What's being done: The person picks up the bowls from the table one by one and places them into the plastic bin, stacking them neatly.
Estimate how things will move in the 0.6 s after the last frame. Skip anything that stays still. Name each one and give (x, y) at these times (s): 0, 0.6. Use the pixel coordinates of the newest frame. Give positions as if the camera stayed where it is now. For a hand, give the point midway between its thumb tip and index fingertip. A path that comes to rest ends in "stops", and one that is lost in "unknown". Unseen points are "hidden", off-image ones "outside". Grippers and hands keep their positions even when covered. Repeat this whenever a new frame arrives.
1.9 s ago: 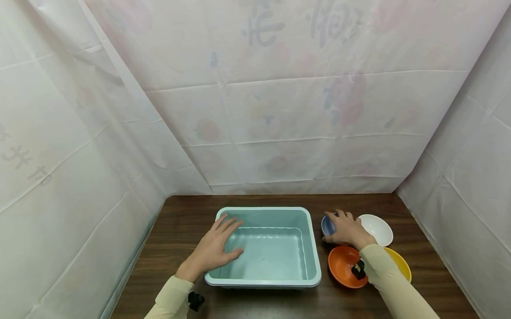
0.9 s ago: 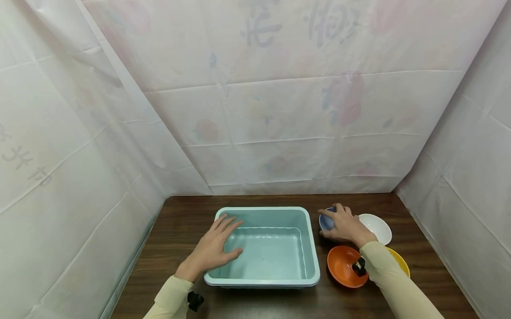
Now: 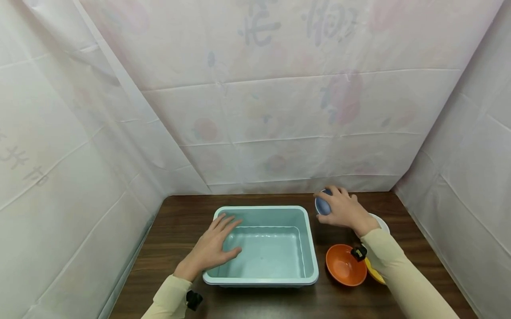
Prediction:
blue bowl: (332, 205) (314, 200)
right hand: (308, 206) (290, 202)

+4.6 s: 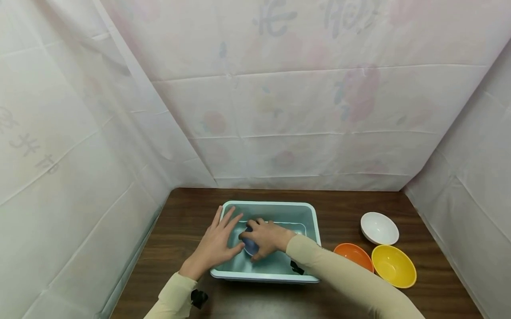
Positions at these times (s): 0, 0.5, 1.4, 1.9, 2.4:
right hand: (237, 250) (241, 251) (245, 249) (246, 245) (252, 232)

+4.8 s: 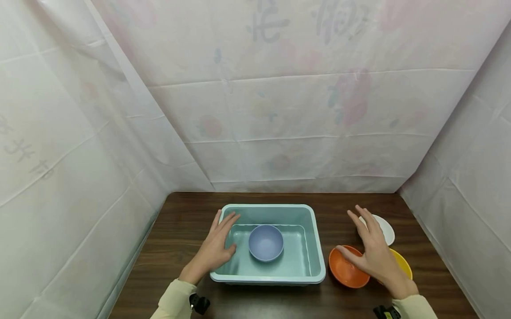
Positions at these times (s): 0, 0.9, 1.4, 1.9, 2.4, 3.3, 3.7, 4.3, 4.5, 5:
right hand: (336, 231) (359, 224) (358, 222) (357, 223) stops

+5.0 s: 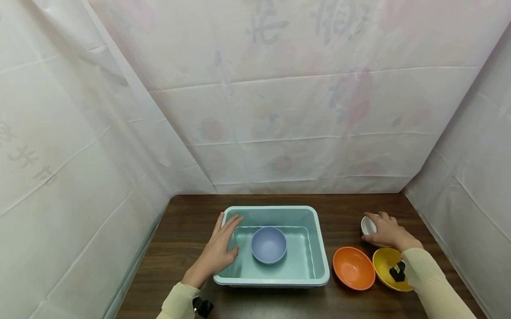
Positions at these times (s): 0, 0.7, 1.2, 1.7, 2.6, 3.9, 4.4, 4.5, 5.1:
white bowl: (379, 229) (380, 228) (374, 222) (368, 217) (362, 213) (353, 211) (348, 210) (346, 210) (334, 206)
right hand: (359, 227) (360, 224) (352, 219) (346, 214) (340, 211) (330, 209) (326, 209) (324, 209) (313, 206)

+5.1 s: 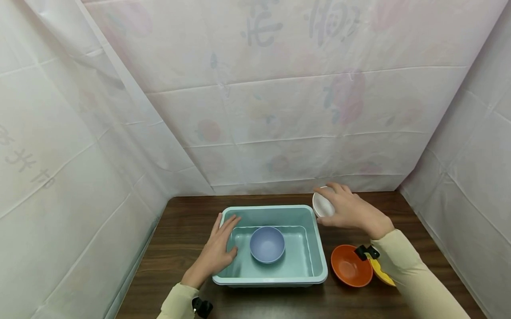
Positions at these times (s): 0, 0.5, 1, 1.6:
white bowl: (331, 205) (320, 204) (306, 209) (292, 215)
right hand: (310, 205) (299, 206) (285, 211) (271, 220)

